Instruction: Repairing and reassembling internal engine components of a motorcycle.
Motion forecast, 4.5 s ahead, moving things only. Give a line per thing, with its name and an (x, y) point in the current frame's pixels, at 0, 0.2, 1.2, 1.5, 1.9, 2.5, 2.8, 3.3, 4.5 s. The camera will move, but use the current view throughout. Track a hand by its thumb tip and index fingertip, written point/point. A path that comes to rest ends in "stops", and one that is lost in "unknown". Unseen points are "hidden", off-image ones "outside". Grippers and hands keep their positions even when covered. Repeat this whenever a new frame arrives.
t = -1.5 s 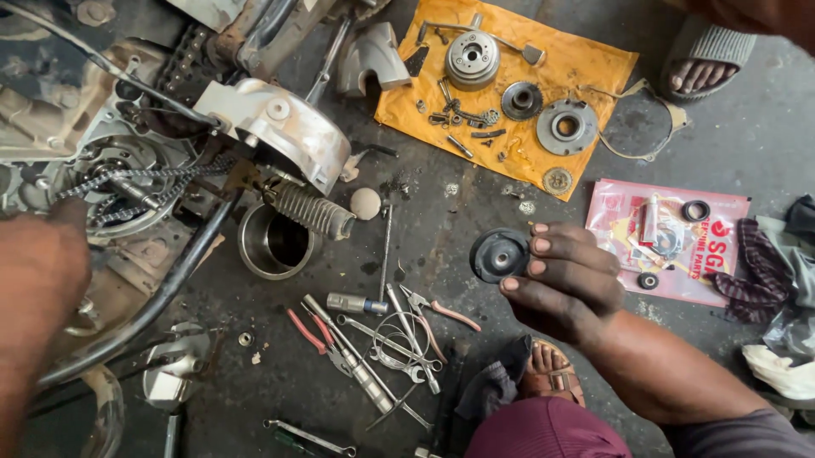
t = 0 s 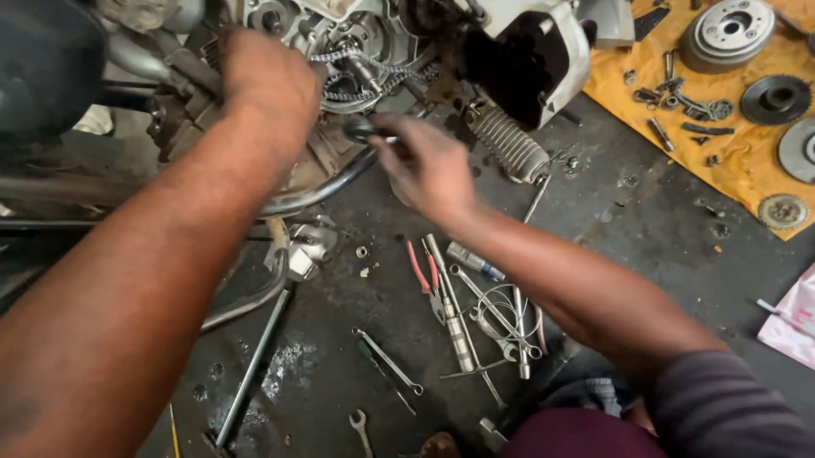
black round chain guide roller: (362, 130) (326, 88) (346, 60) (348, 68) hidden hidden hidden hidden hidden
metal timing chain: (363, 66) (356, 63) (399, 55) (407, 61) (408, 71) (403, 68) (370, 80) (353, 78) (343, 60)
left hand: (269, 106)/(272, 98) (280, 99)/(290, 77) (279, 81)/(325, 42) (309, 69)/(329, 49) (318, 99)/(348, 75) (326, 89)/(358, 71) (312, 92)/(374, 56) (263, 129)/(323, 69) (354, 287)/(367, 247)
right hand: (374, 144)/(378, 119) (343, 110)/(351, 83) (352, 79)/(364, 54) (352, 90)/(365, 56) (355, 118)/(353, 79) (346, 117)/(336, 99) (331, 126)/(325, 101) (350, 112)/(335, 78) (332, 133)/(314, 98)

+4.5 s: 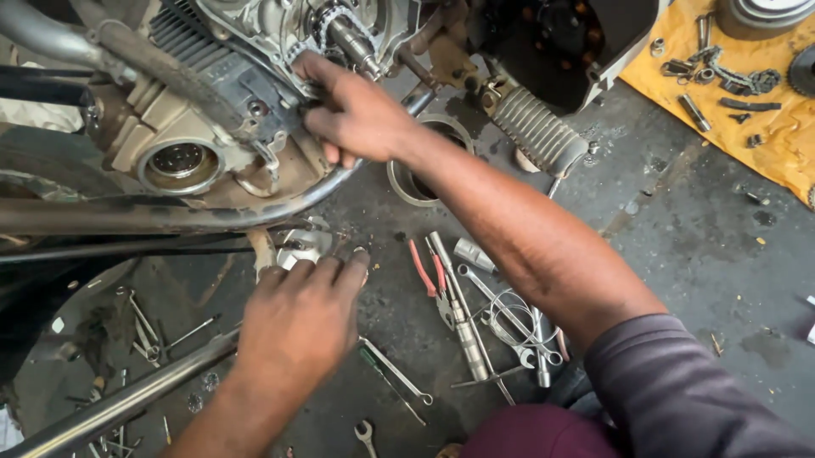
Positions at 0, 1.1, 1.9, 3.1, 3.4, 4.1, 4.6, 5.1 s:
metal timing chain: (321, 32) (288, 68) (277, 81) (303, 58) (299, 52) (292, 51) (299, 51) (293, 69)
left hand: (347, 297)/(360, 251) (199, 192)/(200, 176) (208, 186)/(209, 181) (230, 200)/(217, 182) (231, 197)/(217, 179) (232, 197)/(219, 176) (239, 195)/(227, 176) (239, 194)/(229, 179)
right hand: (314, 120)/(290, 79) (288, 131)/(265, 95) (253, 95)/(249, 119) (288, 81)/(273, 68) (301, 130)/(274, 62) (307, 131)/(283, 54) (306, 146)/(278, 53) (329, 141)/(309, 89)

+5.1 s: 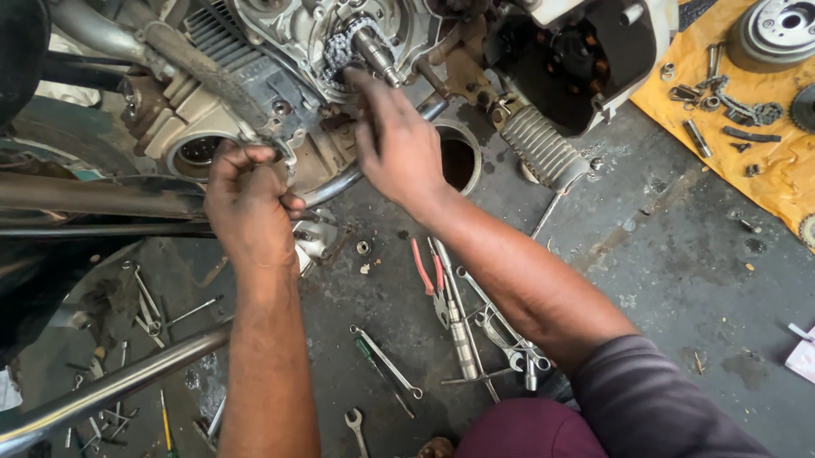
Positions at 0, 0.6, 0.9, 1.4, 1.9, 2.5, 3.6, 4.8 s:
metal timing chain: (339, 48) (335, 50) (338, 48) hidden hidden hidden outside outside
small silver bolt: (748, 225) (748, 225) (748, 225) (748, 225) (748, 225) (748, 225) (748, 225) outside
left hand: (272, 170)/(265, 154) (272, 170)/(265, 156) (278, 168)/(271, 157) (277, 160)/(269, 150) (274, 162)/(266, 148) (277, 178)/(252, 157) (579, 227)/(573, 219) (571, 326)/(563, 312)
right hand: (367, 125)/(354, 70) (349, 114)/(326, 74) (342, 116)/(320, 71) (330, 101)/(315, 84) (337, 98)/(308, 70) (345, 82)/(339, 109) (336, 91)/(328, 51) outside

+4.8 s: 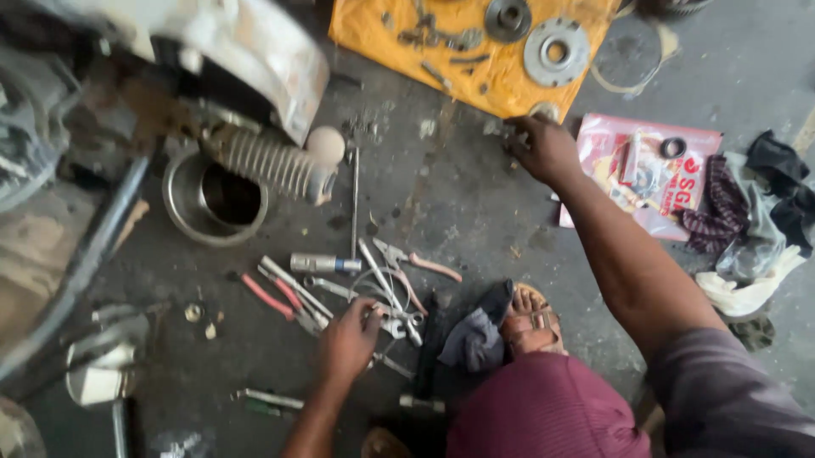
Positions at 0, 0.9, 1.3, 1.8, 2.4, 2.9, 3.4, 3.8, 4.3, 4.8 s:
small silver bolt: (509, 134) (554, 253) (565, 245) hidden hidden hidden (505, 220) (497, 235) (483, 249) (450, 237)
grey cloth rag: (476, 336) (473, 266) (531, 242) (509, 249) (527, 254) (501, 255) (447, 231) (439, 287) stops
left hand: (380, 313)/(370, 304) (483, 270)/(468, 251) (561, 261)/(559, 251) (527, 243)/(533, 234) (541, 252)/(537, 232) (526, 242)/(535, 235) (458, 237)/(460, 222) (496, 258)/(492, 224) (479, 270)/(478, 250) (455, 255)/(446, 236)
right hand: (512, 143)/(512, 124) (569, 268)/(564, 249) (588, 269)/(593, 253) (553, 250)/(559, 238) (553, 247)/(554, 238) (539, 260)/(538, 229) (521, 234)/(519, 218) (514, 252)/(513, 230) (503, 276)/(502, 256) (474, 263)/(472, 243)

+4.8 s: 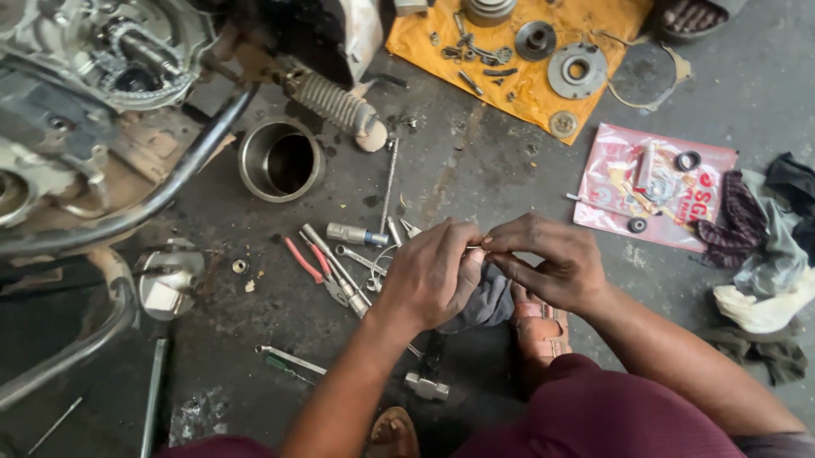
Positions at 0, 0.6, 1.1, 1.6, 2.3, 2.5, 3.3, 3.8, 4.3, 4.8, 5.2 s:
small silver bolt: (476, 247) (425, 216) (388, 218) hidden hidden hidden hidden hidden (474, 119) (472, 126) (493, 165)
small red and white glue tube: (644, 167) (644, 167) (644, 167) (644, 167) (644, 167) (626, 178) (487, 206) (469, 213) (418, 216) (422, 214) (462, 195)
left hand: (479, 248)/(474, 234) (370, 228)/(370, 218) (367, 220)/(366, 205) (247, 225)/(248, 220) (439, 239)/(449, 243) (469, 230)/(473, 236) (497, 197)/(491, 196) (480, 191)/(482, 196) (426, 201)/(424, 206) (431, 196)/(428, 199) (470, 172)/(472, 165)
right hand: (493, 262)/(493, 244) (434, 221)/(429, 205) (402, 221)/(398, 206) (458, 307)/(426, 306) (634, 196)/(645, 191) (618, 179)/(645, 166) (497, 181)/(501, 179) (502, 179)/(496, 163) (497, 137)/(497, 124) (477, 127)/(477, 119) (500, 171)/(492, 161)

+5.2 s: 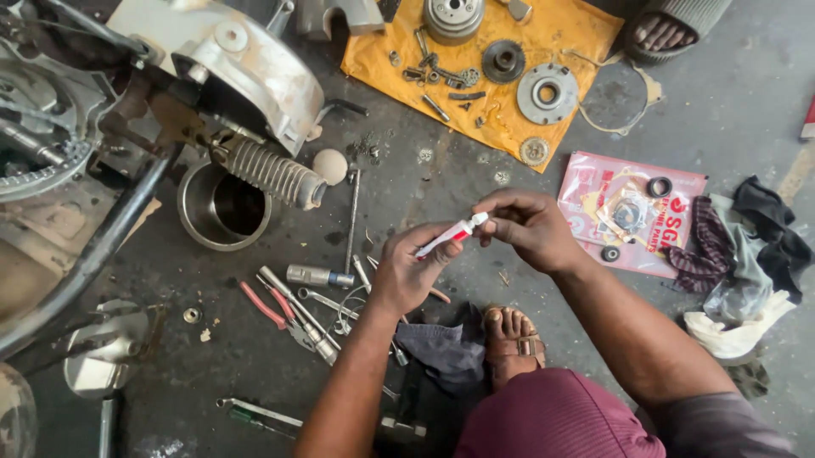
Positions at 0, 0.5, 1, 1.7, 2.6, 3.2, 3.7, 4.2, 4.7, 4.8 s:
small silver bolt: (480, 219) (487, 228) (491, 230) (494, 229) (490, 233) (487, 235) (488, 231) (491, 228) hidden hidden
small red and white glue tube: (446, 238) (455, 238) (456, 238) (450, 242) (450, 242) (448, 242) (446, 244) (454, 251) (487, 258) (492, 258)
left hand: (456, 245)/(457, 225) (475, 248)/(466, 228) (484, 248)/(474, 224) (465, 259)/(473, 247) (464, 252)/(476, 241) (464, 252)/(473, 242) (465, 254)/(468, 236) (477, 261)/(474, 255) (507, 268)/(505, 254) (513, 268)/(502, 252)
right hand: (489, 227)/(479, 213) (495, 235)/(491, 219) (498, 235)/(493, 224) (505, 238)/(490, 217) (500, 244)/(485, 225) (498, 246)/(484, 226) (496, 245)/(501, 210) (494, 249)/(497, 220) (513, 239)/(513, 219) (518, 244)/(519, 225)

